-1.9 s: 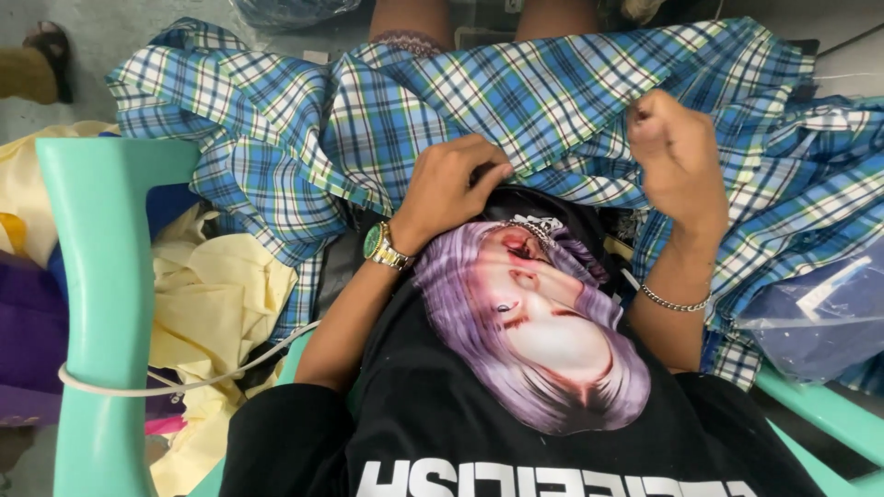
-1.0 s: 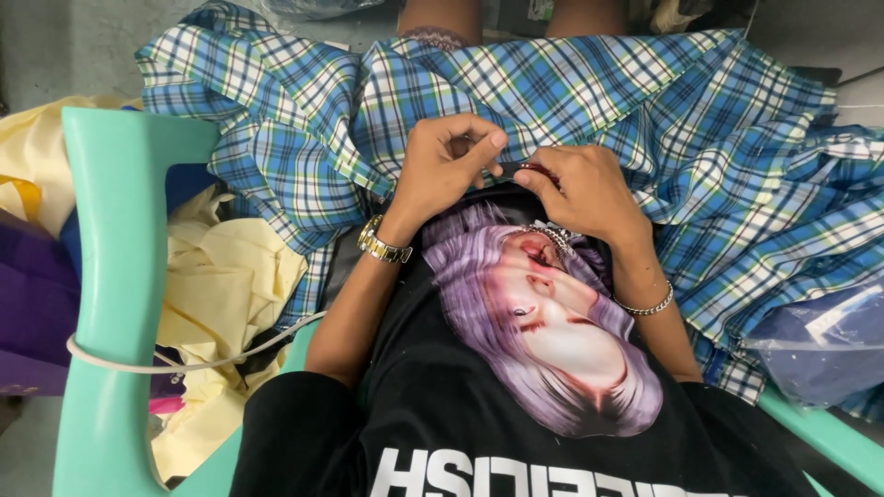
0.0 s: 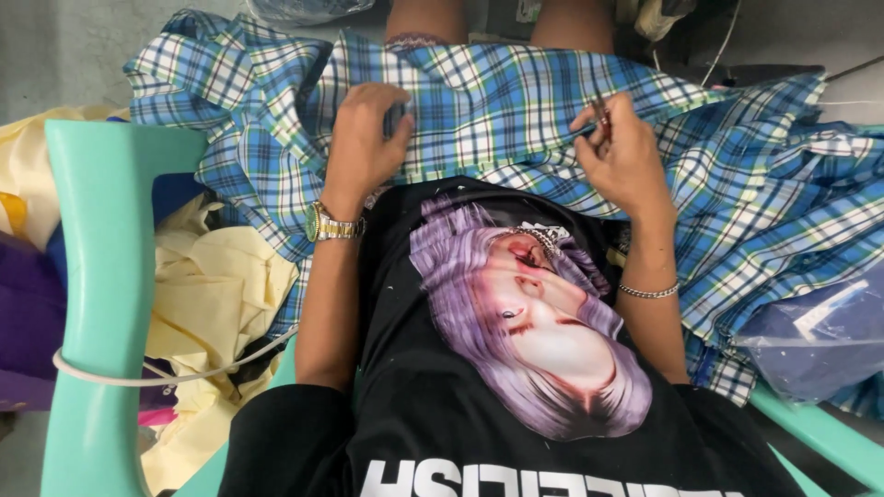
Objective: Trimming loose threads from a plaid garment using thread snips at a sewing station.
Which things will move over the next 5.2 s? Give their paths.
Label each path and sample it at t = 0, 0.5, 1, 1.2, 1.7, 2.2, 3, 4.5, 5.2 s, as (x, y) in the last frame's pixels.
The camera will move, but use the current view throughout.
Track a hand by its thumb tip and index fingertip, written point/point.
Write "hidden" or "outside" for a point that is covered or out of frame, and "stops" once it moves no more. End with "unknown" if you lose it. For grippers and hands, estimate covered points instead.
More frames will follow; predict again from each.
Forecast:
blue plaid garment: (477, 110) (480, 96) (478, 91) (487, 91) (480, 94) (475, 90) (469, 102) (369, 141) (401, 124)
red-handled thread snips: (601, 117) (607, 115) (545, 161) (518, 172) (490, 162) (493, 153) (693, 95) (746, 137) (732, 141)
left hand: (406, 114)/(416, 102) (497, 177)/(496, 169) (491, 139)/(489, 145) (483, 121)/(480, 134) (472, 116)/(465, 134) (468, 117)/(463, 134) (417, 188)/(430, 125) outside (583, 150)/(558, 140)
right hand: (577, 140)/(586, 123) (582, 134)/(597, 128) (526, 169)/(544, 165) (498, 183)/(515, 179) (472, 172)/(499, 177) (470, 162)/(510, 177) (671, 117)/(687, 113) (657, 146)/(726, 153) (660, 150)/(717, 158)

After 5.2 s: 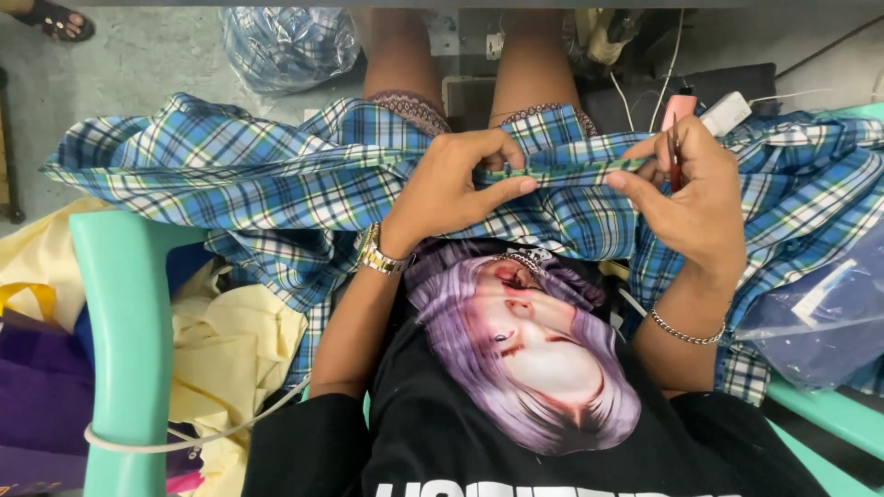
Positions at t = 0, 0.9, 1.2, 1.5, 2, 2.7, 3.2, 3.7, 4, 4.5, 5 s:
red-handled thread snips: (674, 155) (539, 171) (540, 169) (542, 173) (540, 168) (539, 169) (540, 168) (539, 174) (560, 177) (600, 177) (587, 191)
left hand: (536, 182)/(515, 175) (506, 153)/(513, 139) (501, 152)/(505, 145) (494, 148)/(499, 141) (494, 148)/(500, 142) (489, 149)/(498, 139) (491, 149)/(499, 139) (486, 146)/(493, 153) (496, 142)/(511, 123) (539, 165)/(523, 152) (552, 190)/(532, 167)
right hand: (612, 170)/(664, 171) (516, 169)/(530, 176) (523, 166)/(533, 170) (520, 168)/(534, 170) (523, 163)/(533, 161) (520, 165)/(530, 161) (522, 166)/(531, 164) (520, 175)/(535, 174) (537, 185)/(552, 185) (585, 186)/(596, 160) (564, 194)/(582, 186)

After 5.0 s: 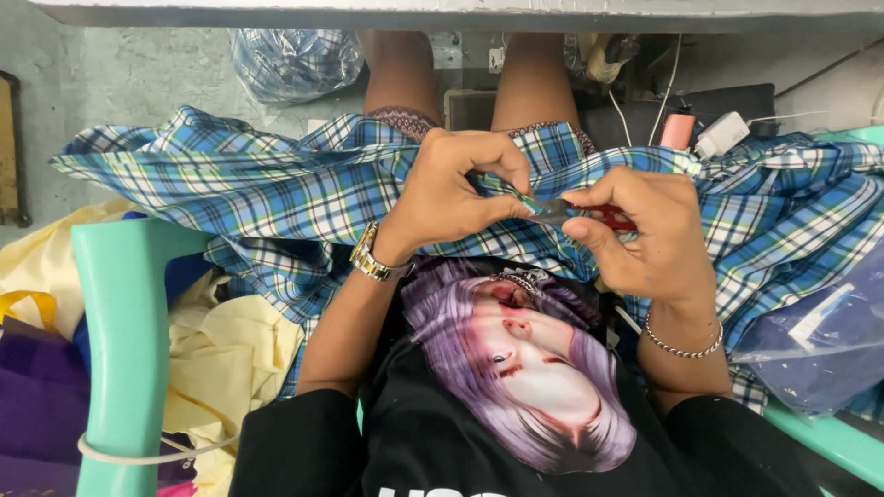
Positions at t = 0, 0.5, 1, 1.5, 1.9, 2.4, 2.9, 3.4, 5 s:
blue plaid garment: (362, 186) (349, 189) (348, 187) (345, 183) (342, 183) (341, 187) (331, 171) (383, 225) (282, 190)
red-handled thread snips: (583, 213) (601, 200) (592, 206) (585, 218) (583, 220) (587, 222) (686, 224) (697, 213) (599, 151)
left hand: (548, 211)/(527, 188) (546, 202)/(528, 179) (549, 219)/(525, 195) (553, 230)/(541, 194) (550, 234)/(538, 195) (547, 247)/(524, 214) (528, 143)/(516, 158) (471, 122)/(449, 159) outside
right hand: (560, 215)/(578, 207) (573, 215)/(585, 177) (575, 215)/(586, 188) (562, 226)/(574, 211) (560, 232)/(571, 214) (569, 236)/(581, 216) (709, 244)/(688, 208) (629, 191)/(679, 202) (568, 154)/(596, 145)

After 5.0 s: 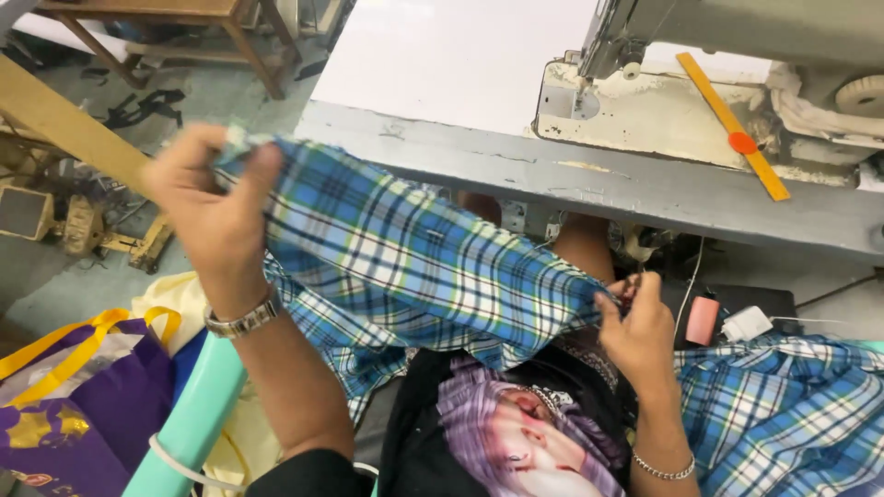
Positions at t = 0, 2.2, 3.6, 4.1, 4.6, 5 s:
blue plaid garment: (407, 262) (411, 228) (683, 315) (504, 238) (508, 267) (510, 257)
red-handled thread snips: (624, 297) (514, 246) hidden (786, 163) (752, 168) (805, 139)
left hand: (286, 144)/(276, 160) (364, 26)/(346, 31) (513, 132)/(497, 158) (335, 63)/(303, 97) (543, 131)/(537, 110) (576, 98)/(571, 106)
right hand: (601, 295)/(623, 292) (498, 240)/(521, 245) unknown

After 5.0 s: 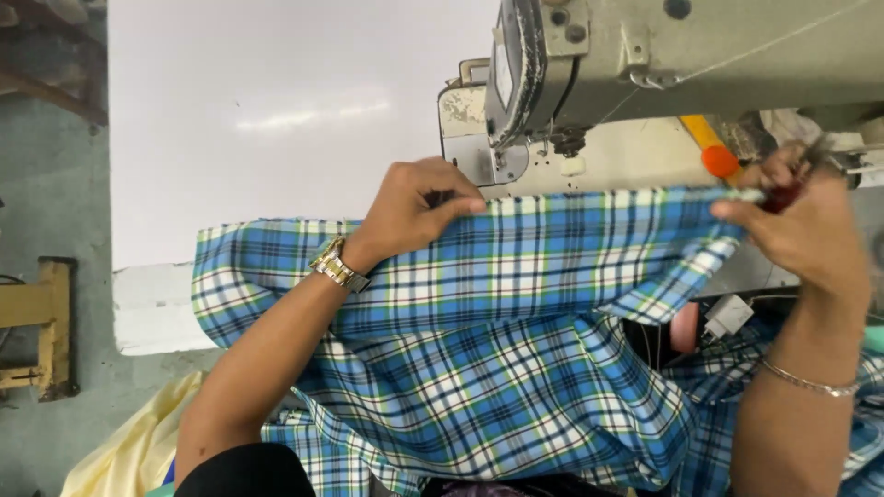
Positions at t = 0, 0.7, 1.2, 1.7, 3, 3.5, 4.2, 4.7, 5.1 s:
blue plaid garment: (463, 345) (456, 338) (451, 356) (452, 357) (440, 360) (461, 334) stops
red-handled thread snips: (793, 185) (878, 388) (701, 372) (728, 375) (742, 210) outside (656, 188) (667, 199) (854, 321)
left hand: (486, 204)/(483, 206) (146, 376)/(164, 387) (200, 371)/(213, 401) (195, 297)/(104, 327) (647, 218)/(659, 196) (622, 238)/(631, 232) (560, 212)/(614, 175) (552, 210)/(593, 180) (585, 214)/(596, 178)
right hand: (716, 208)/(764, 207) (822, 341)/(869, 372) (658, 365)/(701, 367) (689, 363)/(719, 367) (710, 203)/(703, 227) outside (610, 194)/(616, 204) (608, 194)/(611, 196) (796, 295)/(799, 309)

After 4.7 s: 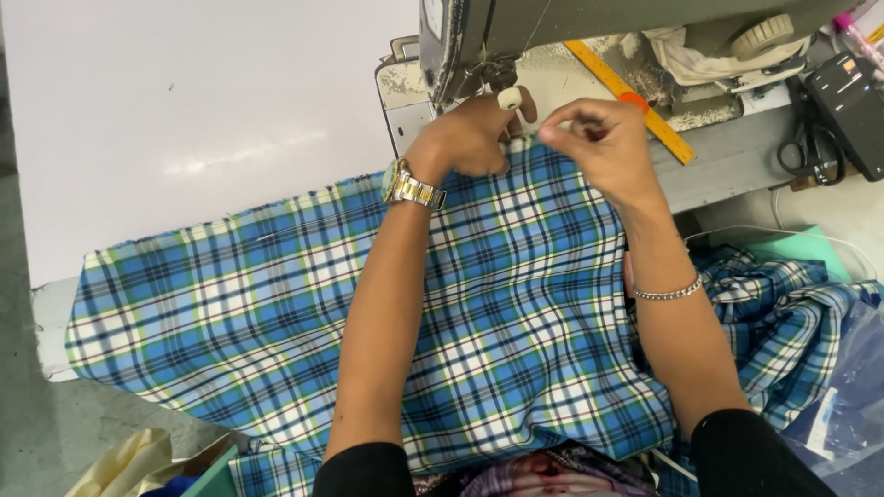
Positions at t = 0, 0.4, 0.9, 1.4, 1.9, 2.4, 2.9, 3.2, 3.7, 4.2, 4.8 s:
blue plaid garment: (428, 318) (424, 320) (414, 318) (407, 323) (409, 335) (411, 328) (401, 335) (372, 324) (370, 330) (337, 320) (371, 346)
red-handled thread snips: (591, 127) (766, 214) (850, 249) (732, 169) (618, 122) (539, 69) (570, 117) (546, 159) (521, 157) (515, 173) (557, 150)
left hand: (493, 166)/(525, 131) (524, 165)/(527, 132) (549, 152)/(542, 143) (565, 132)/(548, 143) (568, 131)/(561, 144) (564, 153)/(549, 149) (548, 160)/(539, 155) (519, 172)/(510, 154) (189, 304)/(154, 309) (111, 205)/(52, 240) (526, 182)/(520, 151)
right hand: (540, 133)/(543, 136) (716, 204)/(722, 217) (842, 230)/(787, 234) (694, 155)/(679, 165) (574, 142)/(577, 103) (513, 83)/(518, 81) (547, 156)/(545, 137) (526, 183)/(540, 168) (515, 184)/(544, 165) (530, 173)/(518, 166) (553, 173)/(550, 174)

